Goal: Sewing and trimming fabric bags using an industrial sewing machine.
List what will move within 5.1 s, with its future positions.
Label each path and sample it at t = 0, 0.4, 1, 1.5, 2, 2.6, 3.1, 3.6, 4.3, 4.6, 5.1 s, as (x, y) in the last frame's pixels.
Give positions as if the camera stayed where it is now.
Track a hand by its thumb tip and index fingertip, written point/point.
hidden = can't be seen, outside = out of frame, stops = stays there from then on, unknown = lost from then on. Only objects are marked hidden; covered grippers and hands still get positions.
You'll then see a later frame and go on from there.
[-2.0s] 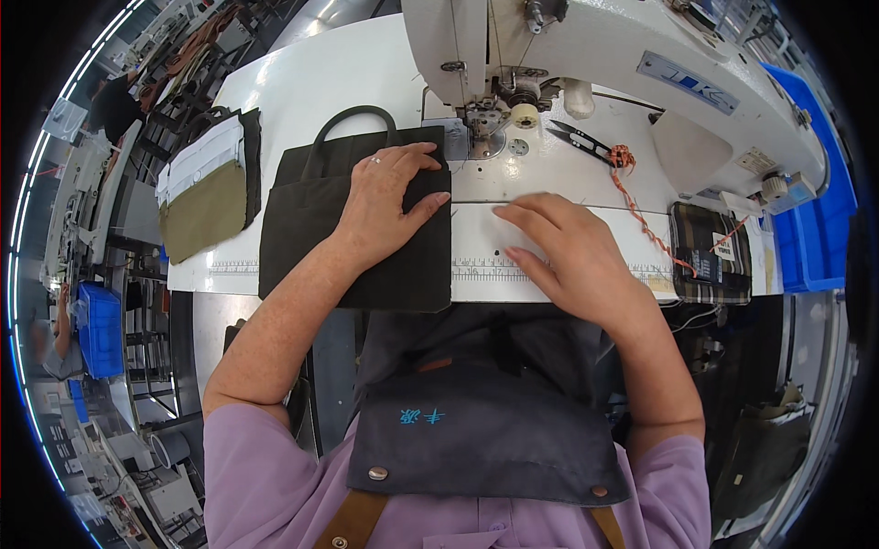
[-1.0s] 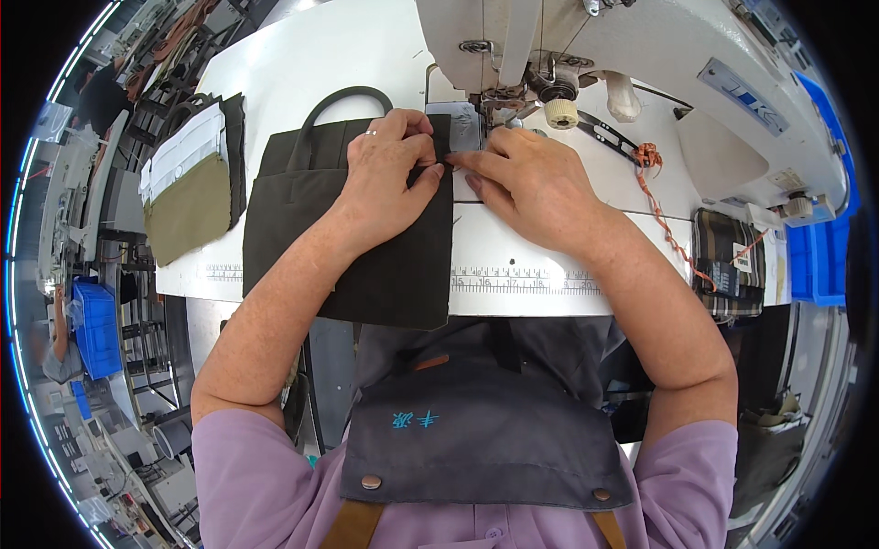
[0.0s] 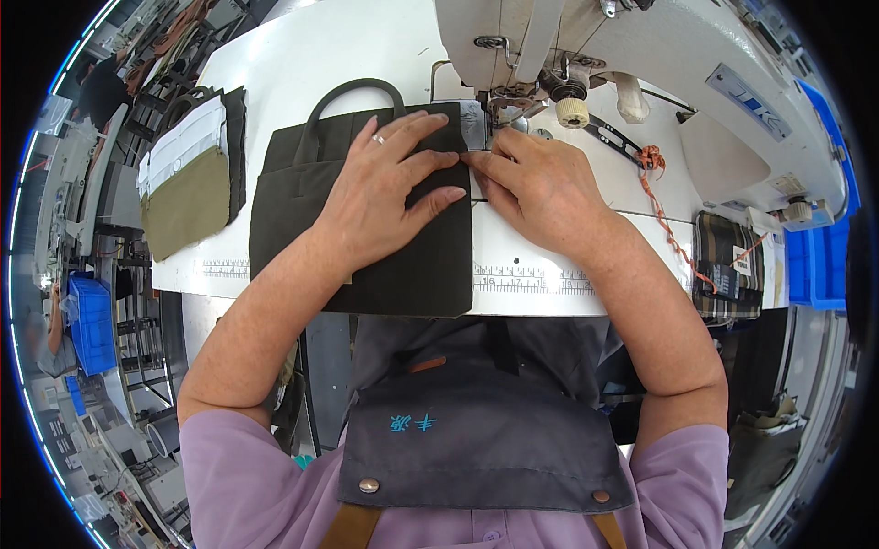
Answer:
dark olive fabric bag panel with handles: (363, 210) (375, 210) (388, 181) (389, 176) (392, 169) (388, 165) (379, 164) (384, 163) (391, 162) stops
black thread snips with orange cord: (614, 139) (614, 139) (614, 139) (614, 139) (614, 139) (614, 139) (614, 139) (614, 139) (614, 139) (614, 139) (587, 130)
left hand: (447, 184)/(448, 153) (463, 196)/(460, 150) (482, 165)/(477, 122) (483, 162)/(478, 120) (478, 157)/(476, 115) (467, 143)/(465, 107) (451, 135)/(451, 102) unknown
right hand: (485, 176)/(477, 161) (491, 180)/(485, 163) (505, 160)/(503, 140) (505, 157)/(504, 139) (509, 158)/(507, 142) (557, 167)/(560, 161) (731, 309)/(756, 305) (737, 306)/(764, 303) (616, 287)/(636, 279) (588, 171)/(600, 141) (605, 141)/(603, 132)

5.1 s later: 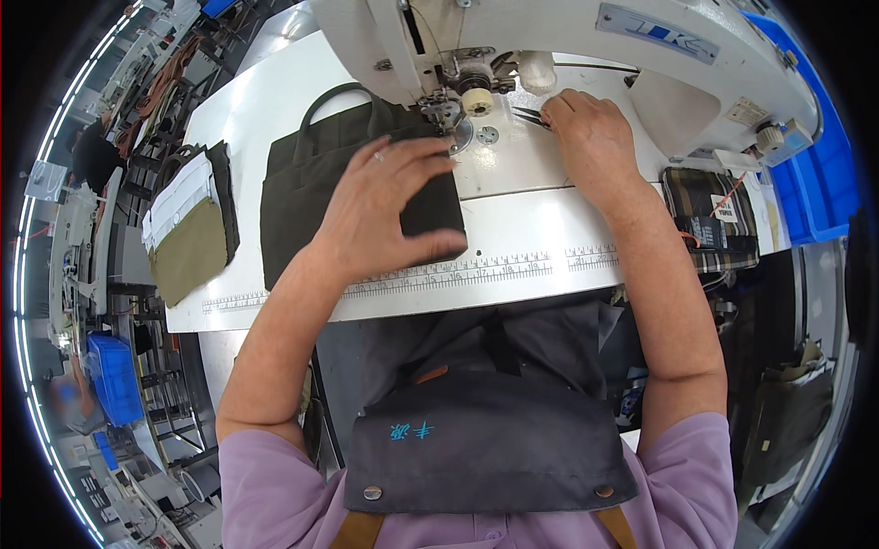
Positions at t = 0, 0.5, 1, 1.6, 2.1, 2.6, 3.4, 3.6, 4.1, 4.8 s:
dark olive fabric bag panel with handles: (357, 189) (357, 190) (359, 190) (363, 190) (362, 190) (361, 188) (362, 190) (359, 189) (354, 188) (348, 160)
black thread snips with orange cord: (536, 118) (501, 148) (487, 153) (482, 149) (473, 155) (466, 158) (469, 152) (478, 145) (481, 188) (486, 145)
left hand: (445, 226)/(440, 161) (437, 250)/(434, 206) (429, 254)/(439, 212) (410, 196)/(427, 186) (406, 203)/(386, 188) (388, 217)/(444, 166) (449, 232)/(450, 178) (451, 232)/(452, 178) (450, 235)/(454, 178) (435, 191)/(450, 149)
right hand: (557, 124)/(552, 117) (497, 155)/(501, 135) (472, 166)/(478, 148) (471, 165)/(473, 150) (461, 164)/(467, 155) (463, 162)/(474, 154) (473, 161)/(480, 142) (483, 155)/(484, 137) (491, 181)/(465, 166) (495, 152)/(479, 136)

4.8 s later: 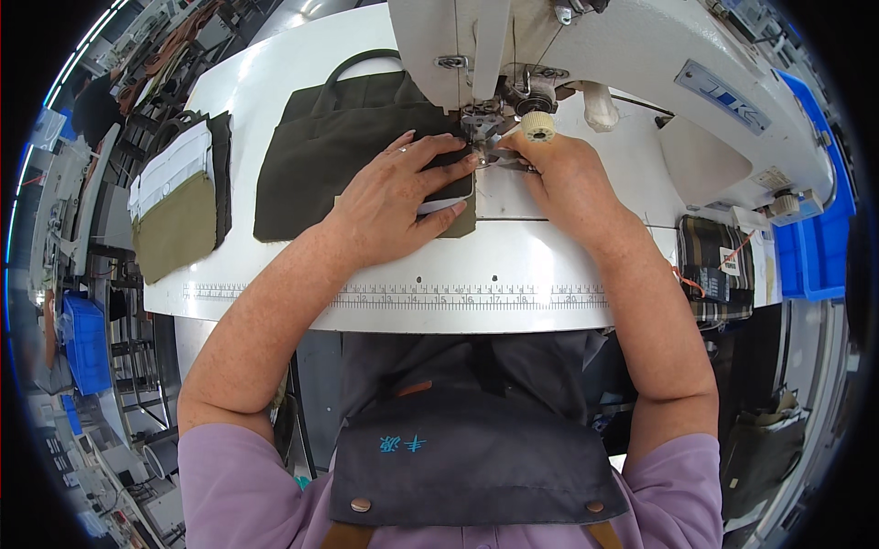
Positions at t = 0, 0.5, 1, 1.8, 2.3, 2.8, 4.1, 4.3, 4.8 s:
black thread snips with orange cord: (511, 162) (501, 217) (507, 242) (494, 269) (492, 276) (500, 278) (500, 241) (503, 238) (503, 233)
left hand: (450, 202)/(472, 160) (445, 205)/(459, 178) (433, 220)/(452, 209) (435, 219)/(442, 207) (437, 223)/(447, 212) (433, 237)/(447, 222) (442, 219)/(442, 216) (443, 219)/(447, 215) (442, 214)/(453, 204)
right hand: (517, 171)/(503, 151) (509, 204)/(492, 186) (499, 233)/(485, 221) (478, 255)/(469, 227) (478, 272)/(465, 230) (496, 267)/(477, 242) (488, 212)/(486, 205) stops

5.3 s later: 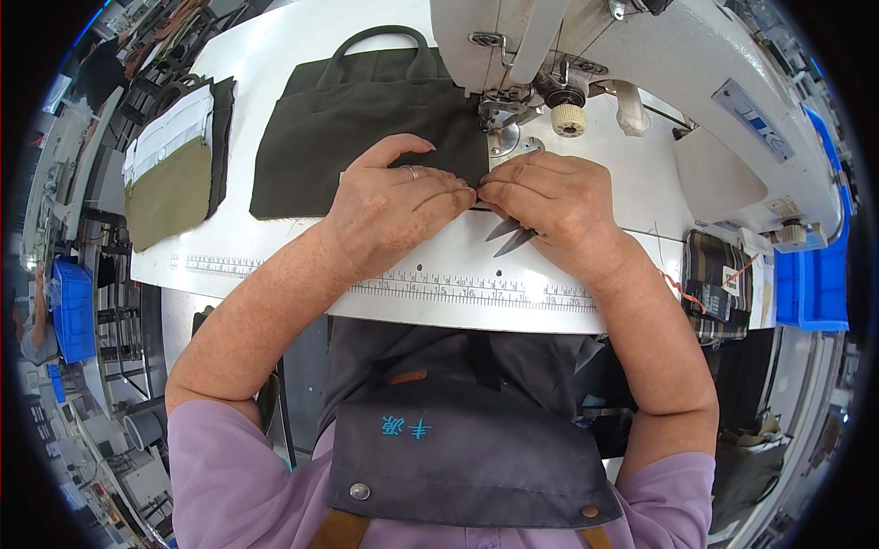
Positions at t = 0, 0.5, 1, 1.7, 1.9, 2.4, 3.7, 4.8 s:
dark olive fabric bag panel with handles: (371, 132) (369, 132) (377, 116) (371, 92) (371, 92) (404, 67) (401, 80) (401, 80)
black thread snips with orange cord: (515, 233) (514, 240) (523, 206) (521, 190) (522, 188) (534, 185) (540, 178) (551, 175)
dark olive fabric bag panel with handles: hidden hidden hidden (74, 393) (74, 393) (74, 393) (242, 145) (103, 222)
left hand: (446, 208)/(462, 197) (422, 212)/(467, 206) (430, 181)/(473, 171) (423, 129)/(470, 126) (423, 128)/(471, 124) (435, 133)/(480, 127) (206, 169)/(181, 185) (35, 191)/(37, 191)
right hand: (499, 202)/(495, 194) (495, 216)/(492, 207) (510, 201)/(493, 174) (523, 193)/(497, 142) (523, 195)/(499, 144) (534, 193)/(510, 146) (536, 187)/(512, 144) (547, 181)/(519, 140)

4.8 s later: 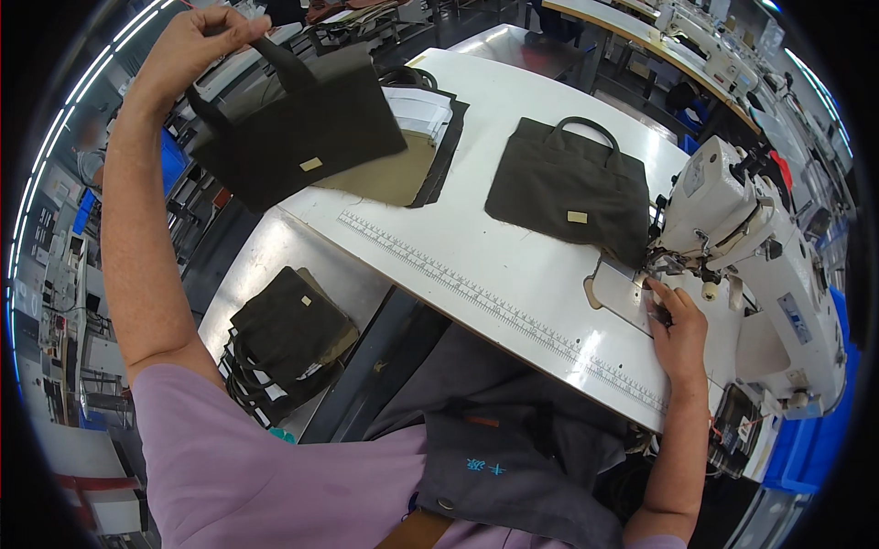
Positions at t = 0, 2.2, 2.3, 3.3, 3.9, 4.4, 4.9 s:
dark olive fabric bag panel with handles: (571, 189) (531, 197) (531, 196) (503, 255) (506, 262) (506, 272) (512, 269)
black thread snips with orange cord: (661, 313) (652, 312) (651, 312) (646, 309) (648, 309) (676, 289) (695, 303)
dark olive fabric bag panel with handles: (299, 130) (358, 150) stops
left hand: (254, 37)/(248, 40) (591, 265)/(621, 258) (591, 265)/(622, 258) (604, 278)/(613, 261) (603, 286)/(631, 261) (614, 290)/(626, 257) (612, 311)/(629, 268)
right hand: (655, 316)/(652, 280) (641, 313)/(644, 278) (641, 314)/(643, 278) (637, 315)/(637, 273) (640, 309)/(642, 277) (664, 289)/(678, 276) (654, 318)/(661, 301)

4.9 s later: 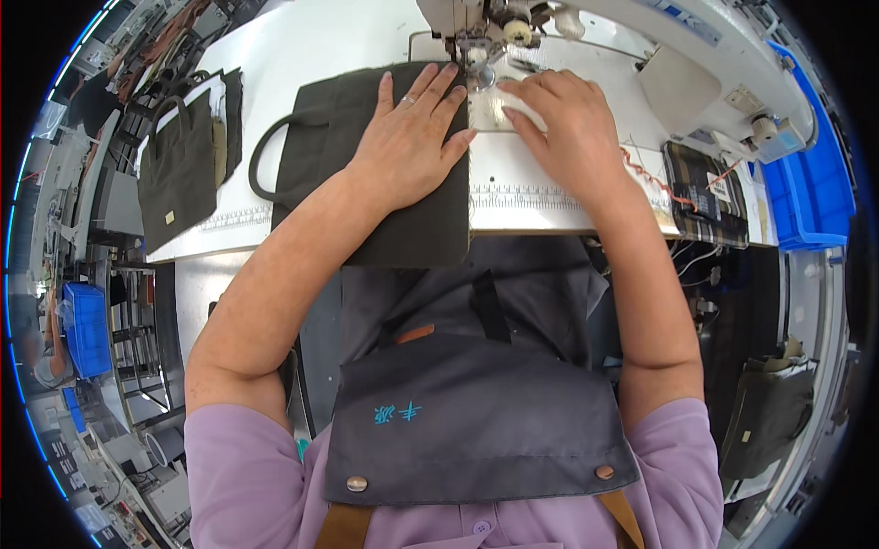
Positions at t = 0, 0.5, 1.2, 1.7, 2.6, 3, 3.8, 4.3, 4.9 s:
dark olive fabric bag panel with handles: (374, 167) (383, 170) (385, 168) (383, 166) (388, 161) (386, 144) (382, 73) (385, 67) (386, 60)
left hand: (469, 138)/(461, 89) (426, 242)/(433, 230) (442, 268)/(458, 239) (433, 257)/(441, 250) (431, 255)/(456, 211) (466, 193)/(474, 138) (455, 86)/(452, 69) (429, 128)/(462, 104) (410, 112)/(464, 103)
right hand: (516, 116)/(510, 95) (459, 266)/(454, 249) (459, 273)/(465, 283) (479, 248)/(471, 230) (493, 261)/(495, 254) (489, 236)/(490, 227) (480, 126)/(489, 123) (477, 120)/(483, 115) (496, 112)/(484, 99)

